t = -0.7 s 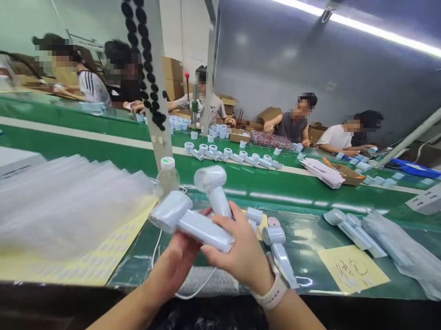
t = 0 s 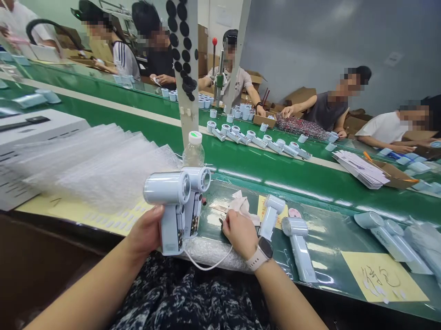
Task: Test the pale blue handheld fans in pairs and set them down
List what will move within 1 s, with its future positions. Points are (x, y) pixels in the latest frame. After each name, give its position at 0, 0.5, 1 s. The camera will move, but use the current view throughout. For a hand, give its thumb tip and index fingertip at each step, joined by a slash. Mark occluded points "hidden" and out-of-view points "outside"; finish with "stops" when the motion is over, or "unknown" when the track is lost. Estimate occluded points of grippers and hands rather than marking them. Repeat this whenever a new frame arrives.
pale blue handheld fan: (196, 195) (200, 190) (192, 185)
pale blue handheld fan: (170, 207) (176, 196) (164, 195)
white charging cable: (209, 268) (192, 280) (195, 279)
left hand: (165, 209)/(189, 199) (150, 188)/(188, 198) (137, 188)/(181, 201)
right hand: (224, 224)/(223, 224) (193, 243)/(197, 253) (198, 240)/(199, 257)

